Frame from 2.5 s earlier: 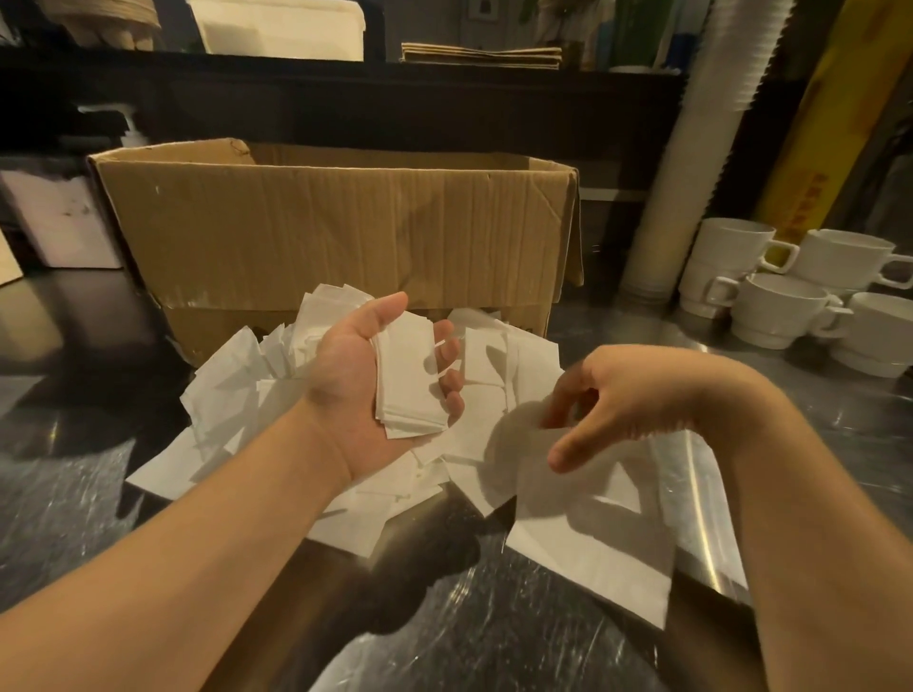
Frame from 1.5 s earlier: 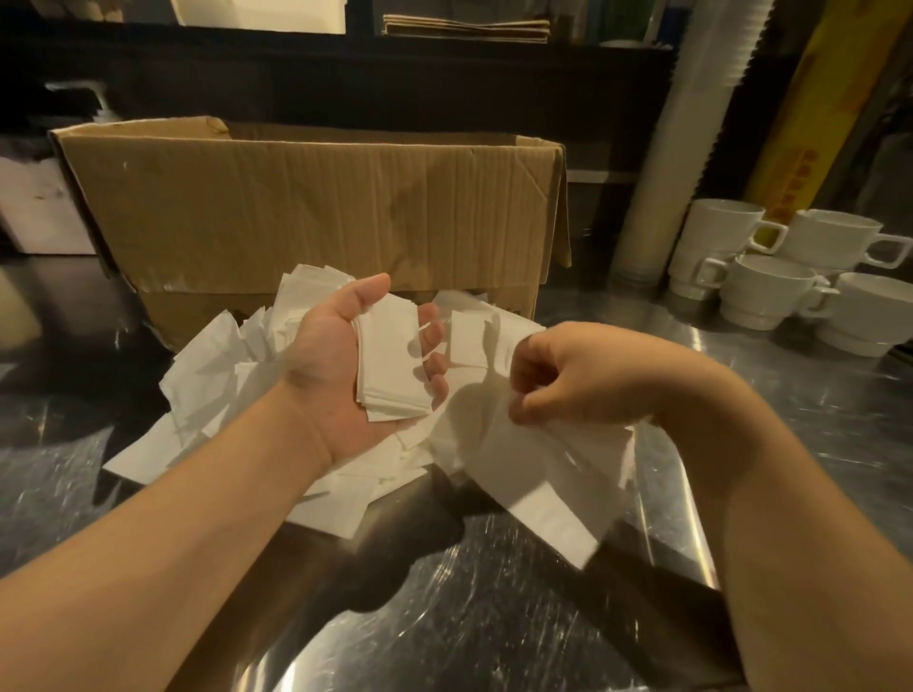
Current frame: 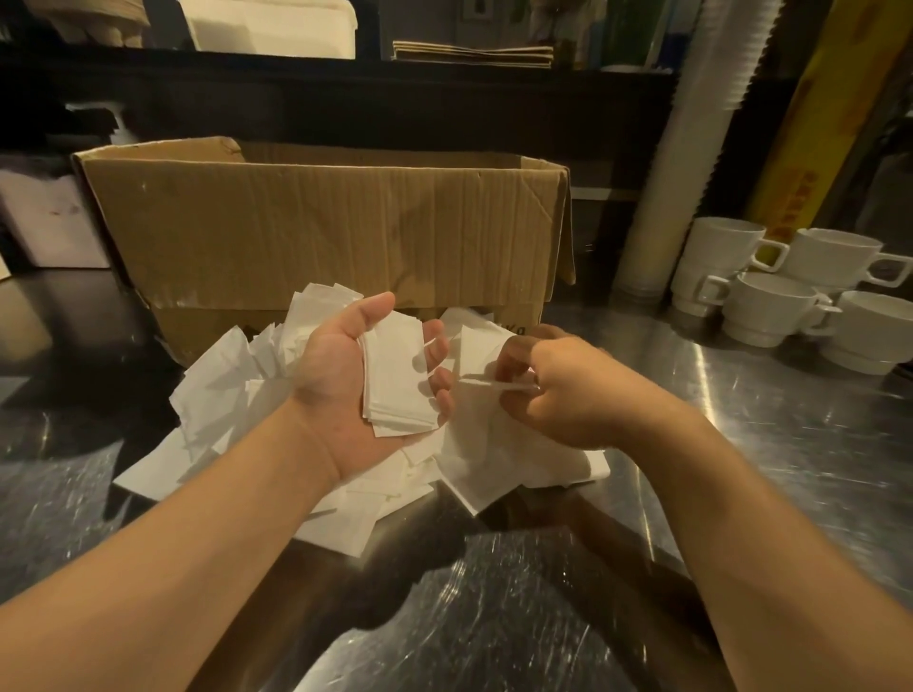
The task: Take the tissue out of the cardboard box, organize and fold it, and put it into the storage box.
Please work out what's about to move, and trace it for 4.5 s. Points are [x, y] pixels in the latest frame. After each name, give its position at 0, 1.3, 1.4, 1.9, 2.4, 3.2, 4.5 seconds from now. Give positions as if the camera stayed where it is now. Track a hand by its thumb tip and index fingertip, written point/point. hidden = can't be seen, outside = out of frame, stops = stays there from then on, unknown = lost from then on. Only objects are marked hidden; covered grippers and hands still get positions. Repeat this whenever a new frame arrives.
stack of folded white tissues: [398, 374] [421, 417] [421, 418] [419, 425] [419, 425] [418, 410] [424, 419]
white tissue: [496, 374] [441, 403] [441, 403] [445, 396] [444, 396] [462, 384] [441, 416]
left hand: [402, 307]/[453, 329] [460, 347]/[490, 357] [463, 349]/[495, 361] [468, 370]/[500, 366] [481, 379]/[497, 360] [432, 285]/[506, 352] [473, 388]/[493, 362]
right hand: [506, 399]/[485, 380] [461, 359]/[472, 353] [464, 358]/[475, 355] [465, 330]/[475, 304] [460, 337]/[472, 337] [488, 333]/[493, 353] [459, 359]/[460, 358]

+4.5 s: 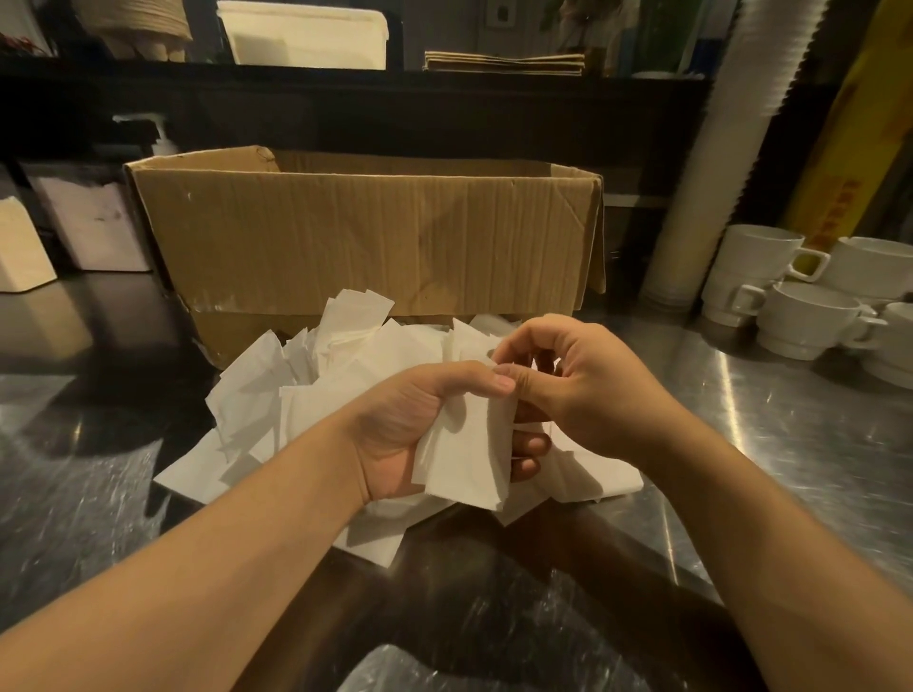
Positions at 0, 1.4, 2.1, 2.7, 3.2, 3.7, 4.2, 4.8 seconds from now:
stack of folded white tissues: [456, 428] [443, 394] [445, 398] [445, 397] [431, 382] [442, 396] stops
white tissue: hidden [547, 394] [547, 394] [552, 384] [554, 335] [533, 375] [522, 407] [519, 415]
left hand: [509, 399]/[526, 371] [462, 329]/[499, 355] [466, 333]/[502, 356] [472, 337]/[504, 351] [440, 323]/[477, 332] [475, 344]/[507, 365] [460, 338]/[485, 350] [461, 338]/[488, 349]
right hand: [492, 368]/[494, 368] [518, 357]/[527, 326] [507, 366]/[521, 342] [551, 327]/[535, 319] [586, 276]/[547, 278] [544, 308]/[543, 315] [526, 367]/[534, 368] [506, 380]/[500, 355]

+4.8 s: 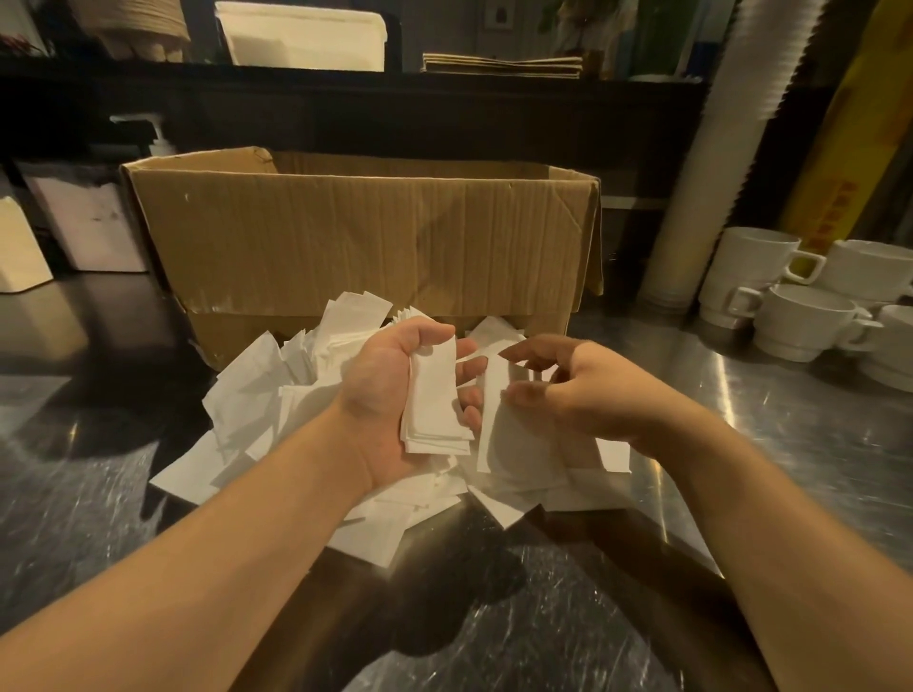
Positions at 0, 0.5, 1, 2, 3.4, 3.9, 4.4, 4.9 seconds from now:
stack of folded white tissues: [434, 395] [434, 395] [429, 382] [440, 399] [445, 399] [448, 421] [455, 426] [457, 425]
white tissue: [516, 417] [518, 432] [512, 403] [524, 398] [557, 386] [469, 410] [476, 412] [468, 418]
left hand: [458, 340]/[485, 351] [458, 341]/[486, 352] [452, 328]/[482, 333] [463, 342]/[501, 362] [465, 340]/[508, 355] [498, 365]/[513, 356] [506, 392]/[538, 391] [505, 364]/[535, 363]
right hand: [503, 381]/[498, 357] [520, 408]/[496, 378] [539, 362]/[518, 363] [515, 335]/[512, 329] [545, 353]/[518, 355] [483, 351]/[488, 329] [490, 350]/[489, 328] [487, 354]/[468, 343]

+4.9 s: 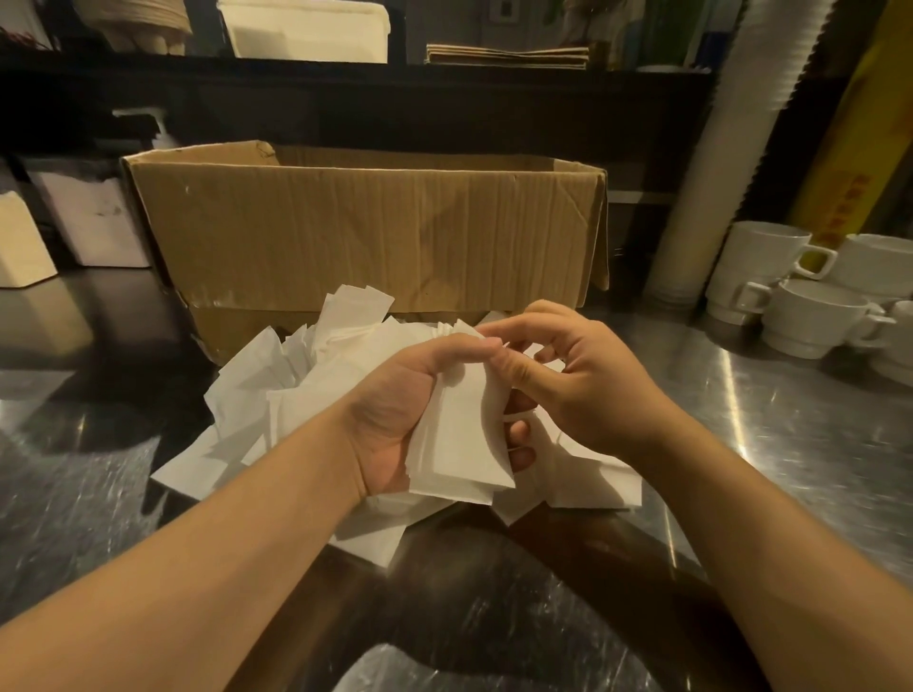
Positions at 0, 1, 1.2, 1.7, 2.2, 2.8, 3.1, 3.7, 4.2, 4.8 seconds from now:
stack of folded white tissues: [459, 421] [438, 391] [439, 393] [439, 394] [443, 388] [451, 391] [449, 385] [444, 392] [448, 391] [455, 408]
white tissue: hidden [538, 410] [534, 386] [537, 359] [555, 311] [475, 362] [453, 371] hidden hidden hidden
white tissue: hidden [593, 484] [593, 484] [593, 484] [593, 484] [593, 484] [593, 484] [599, 485] [592, 509] [472, 397]
left hand: [509, 358]/[540, 358] [454, 317]/[490, 347] [455, 321]/[492, 350] [459, 325]/[495, 349] [464, 330]/[486, 341] [427, 280]/[499, 326] [466, 307]/[500, 342] [460, 322]/[496, 348] [478, 332]/[511, 349] [496, 337]/[529, 364]
right hand: [491, 349]/[472, 337] [521, 372]/[529, 360] [519, 358]/[524, 349] [552, 328]/[554, 323] [565, 304]/[555, 297] [484, 346]/[487, 358] [542, 311]/[537, 324] [573, 492]/[563, 464] [570, 397]/[556, 391] [563, 304]/[557, 294]

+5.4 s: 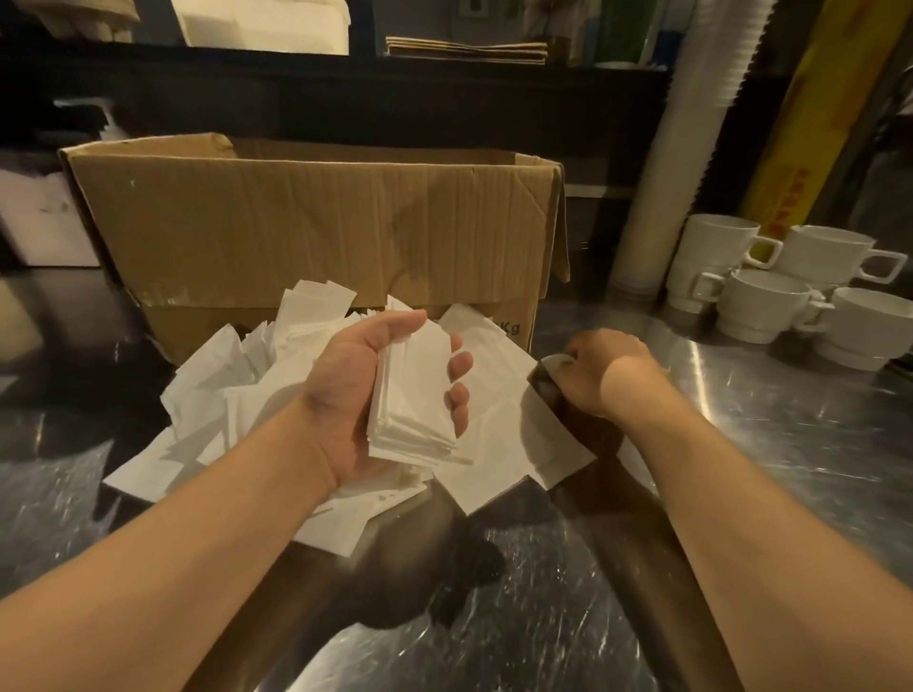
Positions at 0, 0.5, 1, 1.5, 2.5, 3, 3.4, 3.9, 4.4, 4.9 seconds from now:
stack of folded white tissues: [412, 388] [408, 388] [408, 386] [407, 387] [407, 387] [409, 388] [408, 387] [410, 421] [423, 420] [425, 411]
white tissue: [559, 371] [546, 419] [560, 369] [557, 339] [535, 399] [532, 444] [531, 407] [478, 360] [484, 311] [454, 372]
left hand: [430, 326]/[470, 344] [424, 321]/[462, 341] [426, 319]/[463, 339] [424, 320]/[462, 338] [423, 322]/[463, 341] [423, 324]/[463, 342] [422, 323]/[461, 342] [441, 326]/[496, 347] [425, 311]/[479, 335] [428, 308]/[491, 339]
right hand: [548, 358]/[564, 359] [522, 386]/[529, 378] [545, 338]/[543, 332] [548, 311]/[549, 310] [529, 378]/[528, 376] [528, 441]/[533, 409] [531, 376]/[530, 367] [501, 332]/[492, 315] [522, 294]/[507, 287] [471, 334]/[476, 329]

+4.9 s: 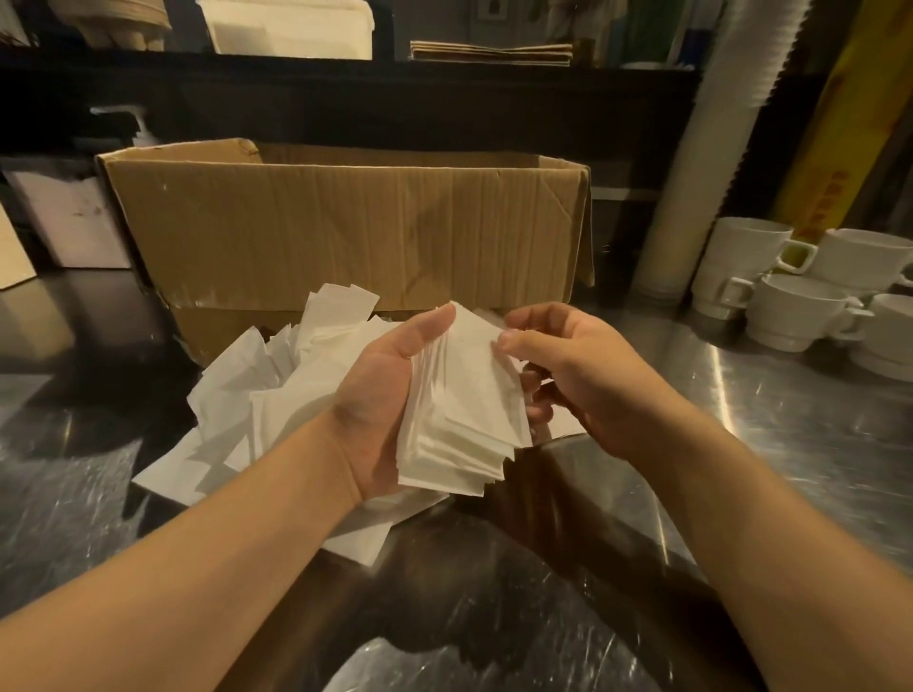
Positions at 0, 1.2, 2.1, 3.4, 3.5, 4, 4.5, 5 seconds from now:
stack of folded white tissues: [449, 417] [462, 405] [447, 395] [438, 394] [438, 394] [438, 395] [436, 390] [419, 378]
white tissue: [481, 378] [495, 348] [457, 372] hidden hidden hidden hidden hidden
white tissue: hidden [555, 420] [555, 420] [547, 417] [548, 417] [547, 411] [574, 324] [511, 422]
left hand: [454, 313]/[517, 344] [471, 378]/[501, 339] [442, 287]/[501, 342] [446, 316]/[482, 338] [447, 318]/[482, 340] [447, 318]/[482, 342] [444, 313]/[482, 333] [422, 304]/[461, 318]
right hand: [497, 339]/[501, 334] [531, 314]/[528, 328] [509, 327]/[508, 342] [511, 383]/[539, 379] [509, 383]/[535, 383] [527, 381]/[544, 364] [573, 318]/[575, 316] [501, 391]/[516, 379]

